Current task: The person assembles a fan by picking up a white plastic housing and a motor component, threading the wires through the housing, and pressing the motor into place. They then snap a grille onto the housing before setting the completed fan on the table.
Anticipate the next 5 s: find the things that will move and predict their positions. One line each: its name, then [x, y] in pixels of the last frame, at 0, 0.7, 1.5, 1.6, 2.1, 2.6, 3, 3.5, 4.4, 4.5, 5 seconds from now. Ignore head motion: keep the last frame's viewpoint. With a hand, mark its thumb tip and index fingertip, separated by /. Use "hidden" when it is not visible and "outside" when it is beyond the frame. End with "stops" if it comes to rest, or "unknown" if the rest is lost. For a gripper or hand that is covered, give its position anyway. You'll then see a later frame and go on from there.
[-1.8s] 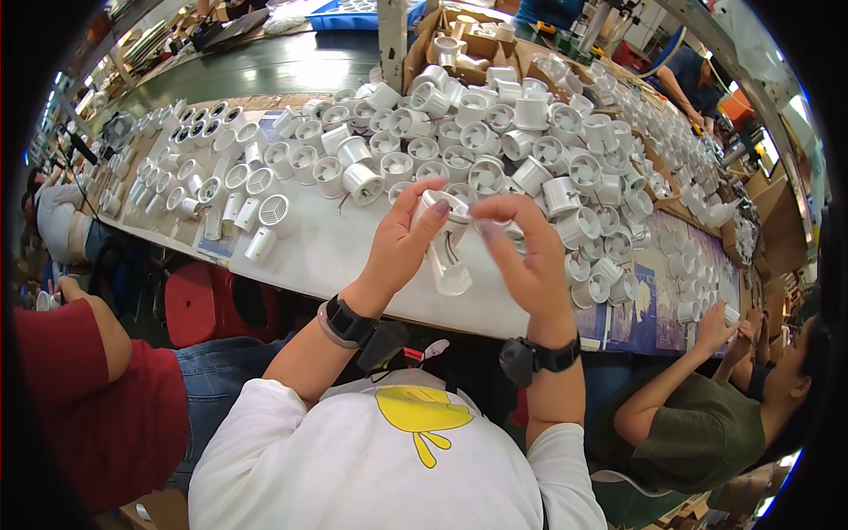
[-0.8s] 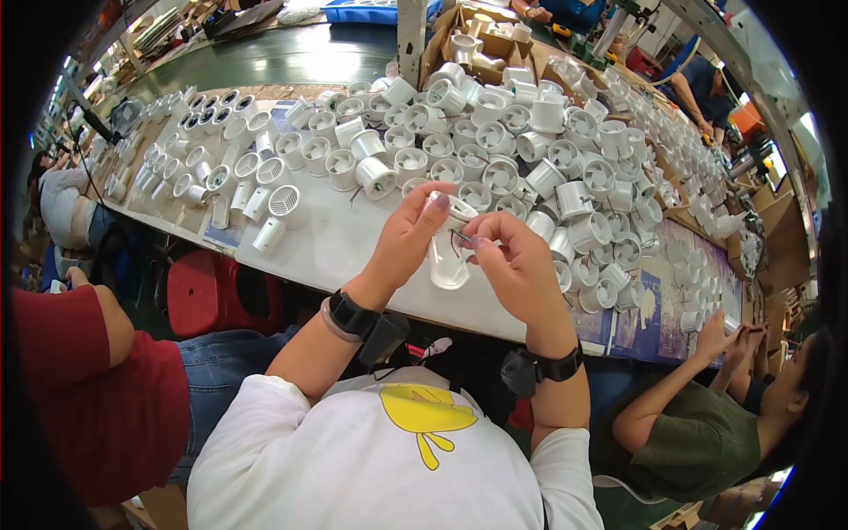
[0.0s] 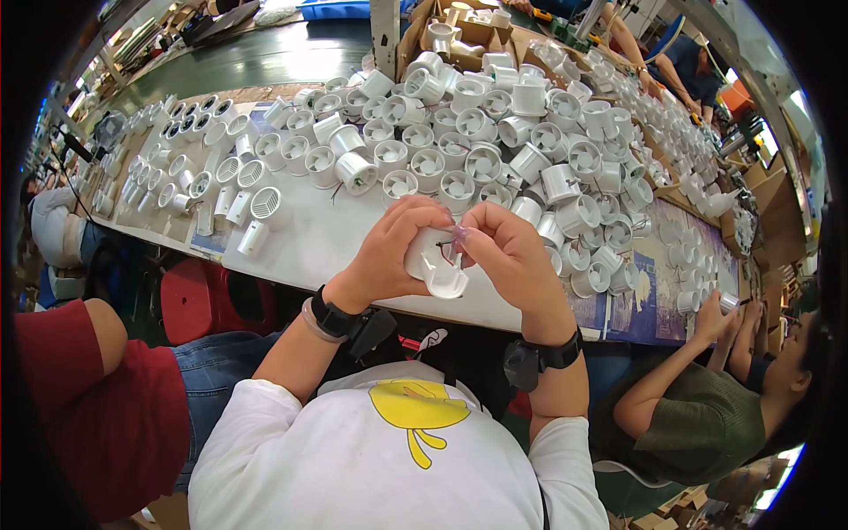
left hand: [453, 278]/[449, 221] [453, 281]/[451, 236] [443, 271]/[449, 232] [443, 275]/[446, 235] [450, 291]/[441, 228] [453, 283]/[443, 230] [459, 298]/[447, 226] [461, 290]/[454, 227] [468, 282]/[461, 228] stops
right hand: [461, 232]/[460, 240] [470, 224]/[469, 225] [457, 249]/[461, 243] [458, 245]/[463, 240] [456, 245]/[461, 240] [458, 243]/[457, 236] [461, 236]/[453, 219] [455, 225]/[455, 218] [459, 233]/[458, 228] [459, 233]/[458, 227] [460, 223]/[451, 211]

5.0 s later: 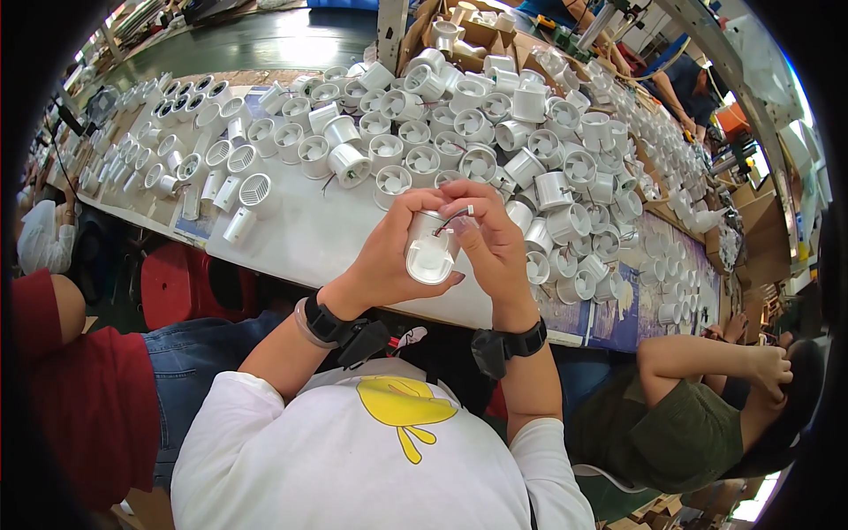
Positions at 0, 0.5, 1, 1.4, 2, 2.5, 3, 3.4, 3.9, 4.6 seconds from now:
white fan housing with handle and wired motor: [431, 245] [438, 258] [422, 256] [423, 250] [421, 243] [438, 238] [440, 223] [448, 218] [437, 243] [462, 229]
left hand: [457, 278]/[444, 204] [457, 284]/[450, 216] [447, 300]/[441, 218] [443, 296]/[442, 217] [448, 264]/[437, 207] [465, 251]/[454, 203] [469, 234]/[452, 188] [464, 224]/[451, 184] [468, 234]/[456, 205] [490, 263]/[464, 193]
right hand: [456, 223]/[447, 210] [454, 216]/[448, 215] [443, 236]/[430, 227] [441, 231]/[433, 223] [457, 228]/[447, 213] [475, 217]/[467, 202] [483, 218]/[477, 192] [487, 210]/[482, 188] [490, 219]/[479, 208] [499, 211]/[480, 193]

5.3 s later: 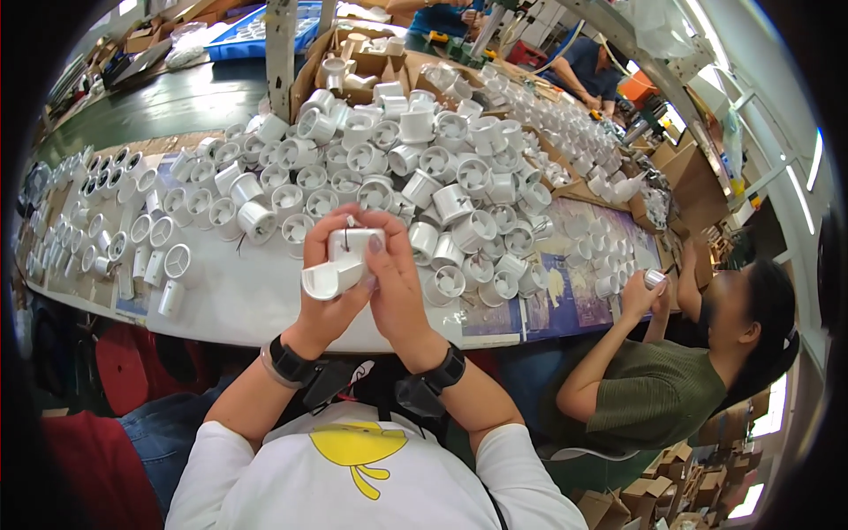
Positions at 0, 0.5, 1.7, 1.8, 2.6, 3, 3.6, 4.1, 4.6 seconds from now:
white fan housing with handle and wired motor: [347, 257] [351, 265] [370, 257] [368, 258] [358, 272] [373, 279] [360, 296] [365, 267] [365, 286]
left hand: [379, 279]/[342, 218] [390, 277]/[348, 219] [380, 280]/[343, 215] [379, 284]/[343, 216] [375, 301]/[354, 231] [383, 311]/[375, 232] [371, 327]/[363, 250] [353, 270]/[351, 224] [339, 259]/[347, 252]
right hand: [377, 240]/[361, 219] [390, 244]/[380, 219] [404, 227]/[372, 202] [406, 231]/[375, 200] [365, 236]/[361, 228] [413, 226]/[401, 206] [374, 259]/[370, 249] [383, 240]/[369, 220] [372, 252]/[367, 243]

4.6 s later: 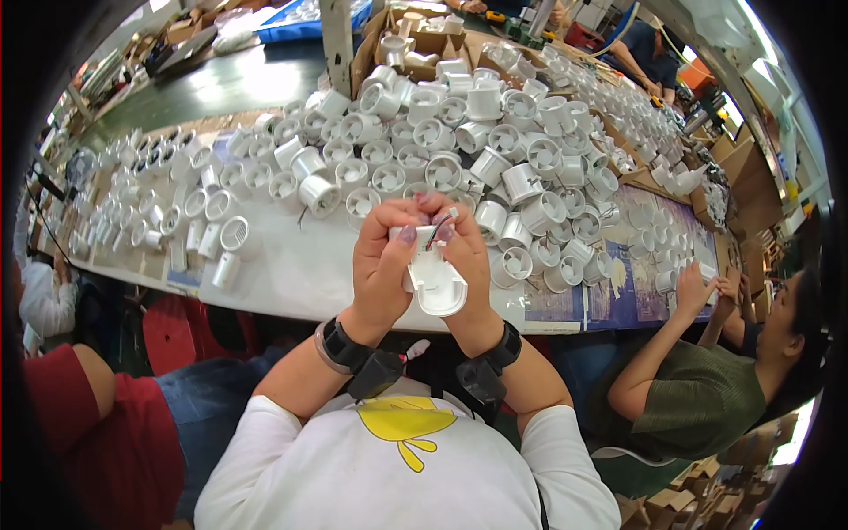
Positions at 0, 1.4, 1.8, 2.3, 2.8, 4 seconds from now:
white fan housing with handle and wired motor: [432, 266] [398, 242] [409, 258] [417, 249] [422, 225] [412, 209]
left hand: [406, 238]/[414, 231] [389, 241]/[387, 189] [409, 250]/[404, 216] [373, 225]/[400, 208] [399, 235]/[402, 198] [438, 220]/[420, 174]
right hand: [440, 232]/[435, 222] [397, 274]/[407, 203] [441, 240]/[427, 218] [452, 230]/[440, 214] [430, 224]/[435, 195] [437, 231]/[451, 174]

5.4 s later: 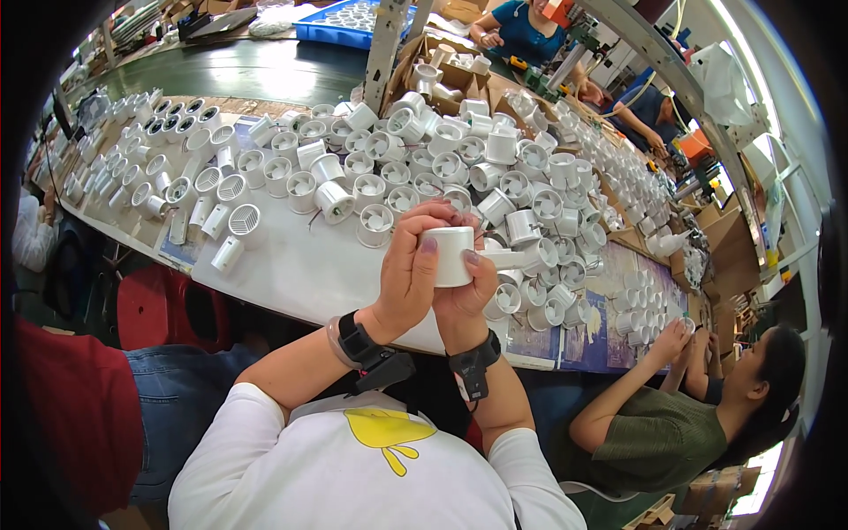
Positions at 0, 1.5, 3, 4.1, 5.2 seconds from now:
white fan housing with handle and wired motor: [448, 256] [407, 276] [258, 228] [245, 213] [245, 213]
white fan housing with grille and handle: [241, 229] [241, 229] [175, 224] [371, 244] [391, 220]
round white fan motor with wires: hidden hidden hidden [470, 187] [450, 237]
left hand: [431, 245]/[442, 225] [402, 230]/[432, 218] [186, 252]/[174, 237] [366, 269]/[383, 247] [411, 252]/[410, 221]
right hand: [469, 256]/[464, 224] [432, 273]/[420, 240] [271, 238]/[268, 204] [457, 195]/[478, 170] [435, 267]/[444, 208]

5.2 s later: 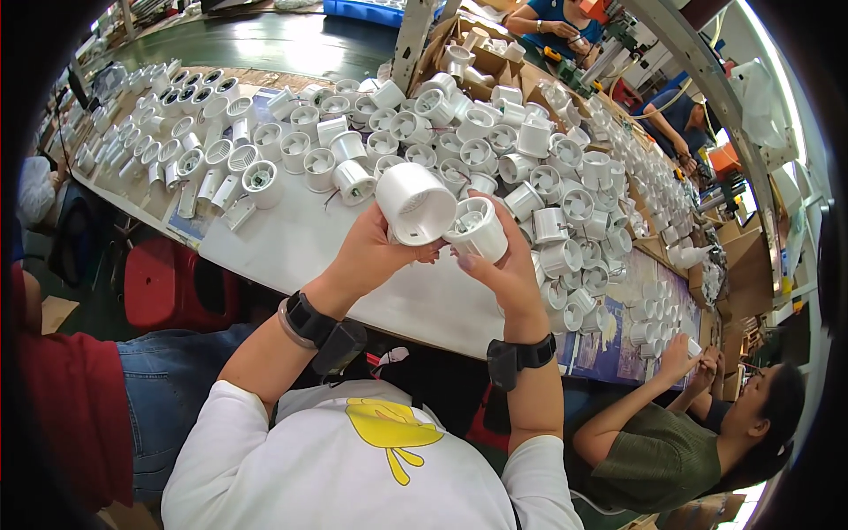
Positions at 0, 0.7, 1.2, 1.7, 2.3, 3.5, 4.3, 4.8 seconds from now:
white fan housing with grille and handle: [415, 205] [411, 208] [422, 208] [412, 227] [407, 239] [421, 241] stops
round white fan motor with wires: [477, 229] [513, 243] [492, 243] [453, 269] [434, 287] stops
left hand: [433, 242]/[434, 208] [421, 251]/[420, 202] [413, 233]/[411, 178] [400, 253]/[405, 208] [394, 253]/[400, 225] [397, 261]/[403, 220] [394, 266]/[406, 223] [394, 266]/[412, 226]
right hand: [458, 261]/[472, 197] [475, 267]/[501, 224] [459, 267]/[489, 219] [433, 279]/[447, 240] [417, 279]/[438, 245] [424, 266]/[423, 258] [420, 268]/[421, 260] [419, 270]/[418, 262]

